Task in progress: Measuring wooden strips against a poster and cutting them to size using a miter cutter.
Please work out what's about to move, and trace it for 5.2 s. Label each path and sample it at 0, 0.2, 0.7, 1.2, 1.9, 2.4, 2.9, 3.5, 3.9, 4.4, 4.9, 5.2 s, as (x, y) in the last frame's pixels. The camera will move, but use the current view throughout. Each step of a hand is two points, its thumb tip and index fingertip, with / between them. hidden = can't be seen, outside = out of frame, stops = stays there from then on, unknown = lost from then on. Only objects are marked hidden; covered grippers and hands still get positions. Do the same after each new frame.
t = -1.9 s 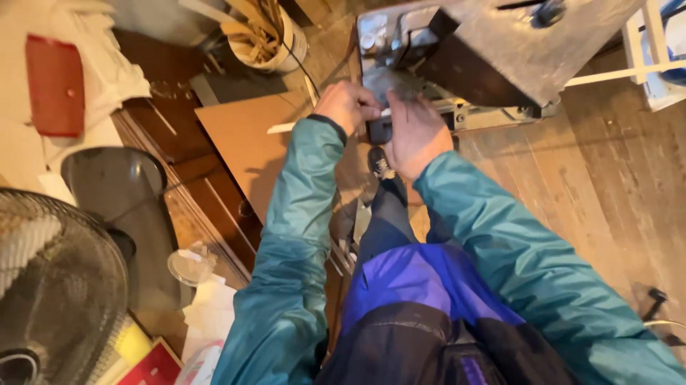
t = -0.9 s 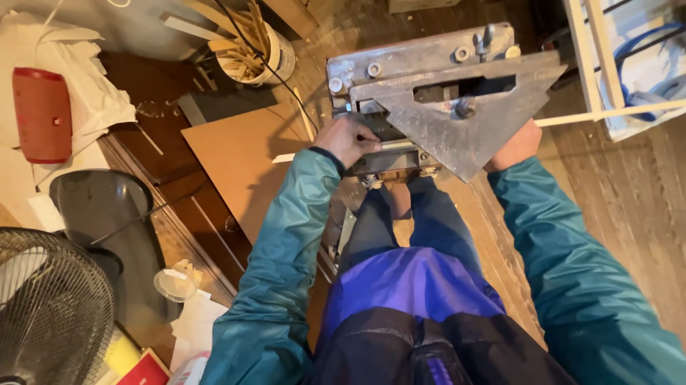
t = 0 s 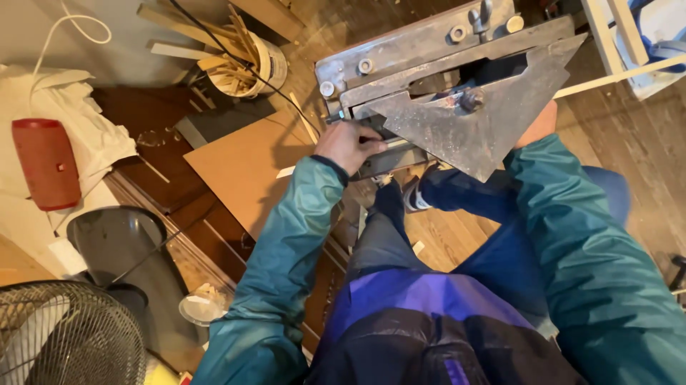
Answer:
long wooden strip: (579, 88) (577, 90) (584, 88) (584, 87) (588, 83) (586, 89) (585, 88) (583, 89) (582, 90) (582, 91) (586, 76) (587, 87)
right hand: (484, 109)/(487, 100) (482, 101)/(485, 92) (477, 106)/(481, 96) (489, 96)/(491, 98) (485, 99)/(486, 85) (484, 88)/(495, 82) (478, 98)/(482, 90) (485, 96)/(487, 98) (487, 97)/(488, 99) (485, 97)/(487, 99) (490, 88)/(496, 93) (492, 95)/(499, 103)

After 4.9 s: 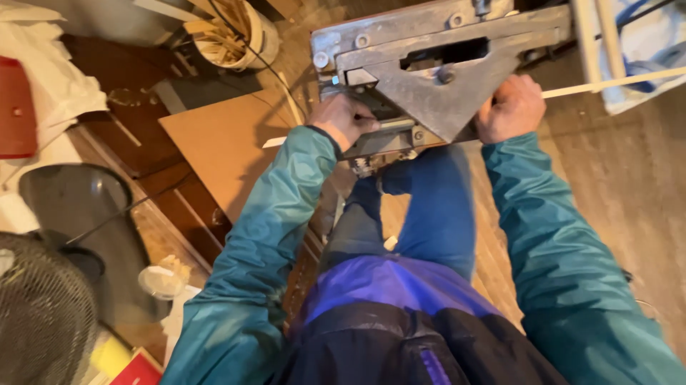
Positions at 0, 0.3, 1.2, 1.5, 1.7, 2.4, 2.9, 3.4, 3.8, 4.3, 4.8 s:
long wooden strip: (570, 91) (570, 102) (576, 97) (570, 104) (565, 105) (578, 110) (595, 107) (585, 108) (582, 104) (581, 110) (561, 119)
short wooden strips (first pair): (345, 132) (347, 142) (348, 141) (345, 144) (333, 139) (328, 216) (398, 376) (398, 378) (396, 376) (390, 379) outside
left hand: (375, 132)/(370, 127) (380, 139)/(376, 133) (378, 137)/(374, 131) (377, 141)/(371, 134) (338, 142)/(337, 136) (318, 192)/(331, 195) outside/(400, 379) outside/(399, 379) (386, 383)/(395, 376) (382, 383)/(390, 377) outside
right hand: (481, 94)/(486, 100) (483, 101)/(488, 110) (486, 99)/(494, 114) (489, 104)/(498, 122) (486, 102)/(494, 119) (487, 104)/(496, 121) (482, 105)/(492, 121) (480, 112)/(483, 116) (472, 111)/(472, 107) (465, 140)/(467, 116) (460, 143)/(474, 130)

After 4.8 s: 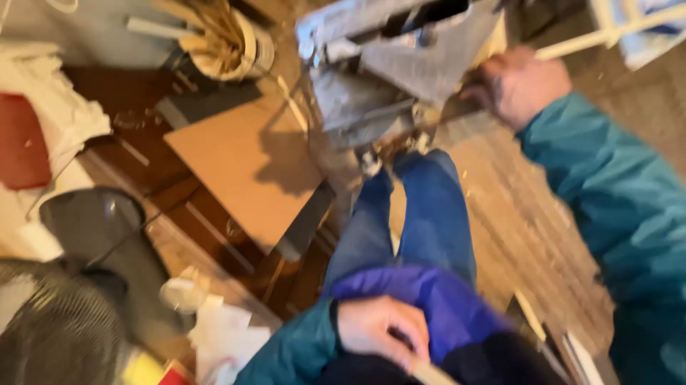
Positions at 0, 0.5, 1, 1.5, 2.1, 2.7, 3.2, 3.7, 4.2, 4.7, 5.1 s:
long wooden strip: (584, 42) (594, 33) outside outside outside (537, 152) (482, 68) (456, 65) (458, 69) (477, 66) (477, 66)
short wooden strips (first pair): (422, 368) (415, 381) (443, 382) (574, 367) (576, 277) (275, 218) (184, 172) (192, 150) (278, 192) (410, 235) (499, 201)
short wooden strips (second pair): (613, 19) (613, 19) (613, 19) (613, 19) (613, 19) (613, 19) (613, 19) (613, 19) (613, 19) outside outside
left hand: (406, 377)/(413, 369) outside/(411, 377) outside/(433, 370) (558, 378)/(558, 355) (615, 309)/(593, 262) (284, 219)/(273, 197) (206, 170)/(191, 170) (212, 158)/(199, 159) (299, 192)/(275, 164) (439, 225)/(439, 228) (519, 182)/(516, 185)
right hand: (468, 91)/(482, 73) (467, 87)/(466, 54) (503, 88)/(493, 50) (598, 28)/(544, 18) (590, 159)/(567, 139) (562, 160)/(559, 134) (580, 38)/(578, 27) (549, 39)/(531, 27) (530, 55)/(511, 45) outside outside

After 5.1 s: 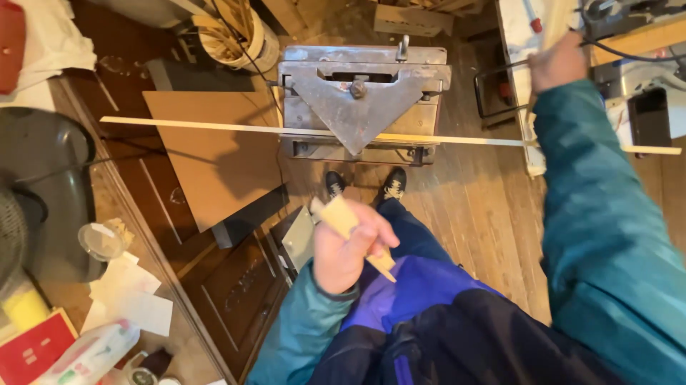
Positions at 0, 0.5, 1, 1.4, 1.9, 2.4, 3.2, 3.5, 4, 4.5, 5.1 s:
long wooden strip: (391, 137) (391, 137) (391, 137) (391, 137) (391, 137) (391, 137) (391, 137) (391, 137) (374, 134) (384, 136) (399, 189)
short wooden strips (first pair): (352, 233) (405, 218) (356, 263) (360, 280) (481, 219) (554, 40) (541, 51) (542, 53) (562, 74) stops
short wooden strips (second pair): (557, 24) (446, 223) (369, 276) (371, 295) (495, 233) (568, 40) (553, 47) (553, 49) (576, 70) stops
left hand: (366, 224)/(368, 227) (416, 198)/(427, 198) (375, 268)/(366, 260) (377, 308)/(370, 300) (398, 297)/(382, 278) (376, 257)/(359, 280) (398, 260)/(377, 282) (398, 262)/(376, 284) (426, 259)/(405, 281) (426, 272)/(407, 291) (226, 224)/(213, 209)
right hand: (533, 54)/(559, 38) (457, 239)/(463, 201) (379, 311)/(398, 268) (375, 325)/(379, 297) (442, 292)/(447, 289) (554, 103)/(579, 89) (530, 93)/(580, 72) (535, 90)/(580, 71) (460, 155)/(471, 124) (458, 147)/(458, 130) (522, 245)/(535, 237)

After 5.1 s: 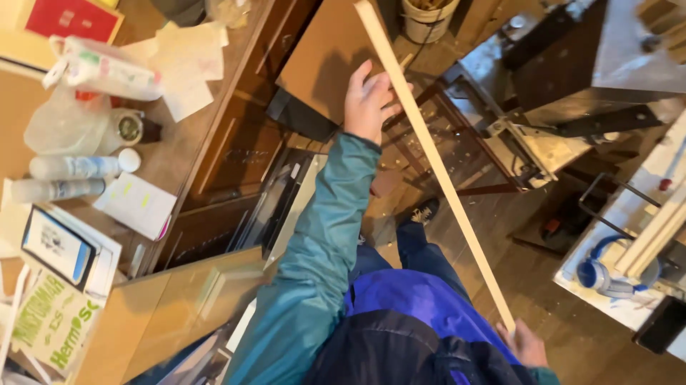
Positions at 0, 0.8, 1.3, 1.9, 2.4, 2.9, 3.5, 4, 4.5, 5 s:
long wooden strip: (456, 203) (391, 259) (358, 265) (334, 257) (321, 270) (304, 270) (295, 270) (288, 275) stops
left hand: (381, 77)/(371, 62) (371, 243)/(372, 230) (331, 227)/(333, 228) (307, 230)/(310, 214) (291, 242)/(292, 239) (284, 247)/(290, 242) (274, 252)/(281, 245) (265, 256)/(271, 250) (266, 251)/(273, 246) (266, 248)/(273, 243)
right hand: (500, 326)/(513, 330) (393, 274)/(396, 281) (374, 279)/(381, 285) (357, 275)/(363, 282) (355, 286)/(361, 294) (326, 288)/(338, 295) (318, 289)/(331, 295) (310, 293)/(322, 295) stops

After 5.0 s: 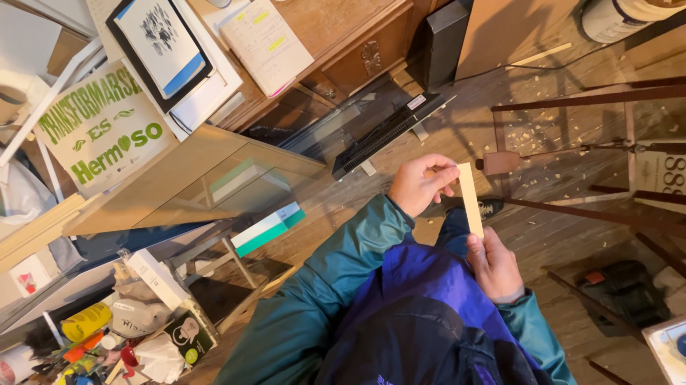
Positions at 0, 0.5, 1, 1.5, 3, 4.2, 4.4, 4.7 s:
long wooden strip: (472, 207) (476, 205) (476, 203) (487, 202) outside outside stops
left hand: (454, 172)/(457, 170) (460, 169)/(461, 167) (461, 162)/(462, 160) (473, 160)/(475, 159) outside outside outside outside
right hand: (471, 237)/(473, 247) (475, 234)/(476, 243) (477, 235)/(476, 236) (482, 231)/(484, 236) outside outside outside outside

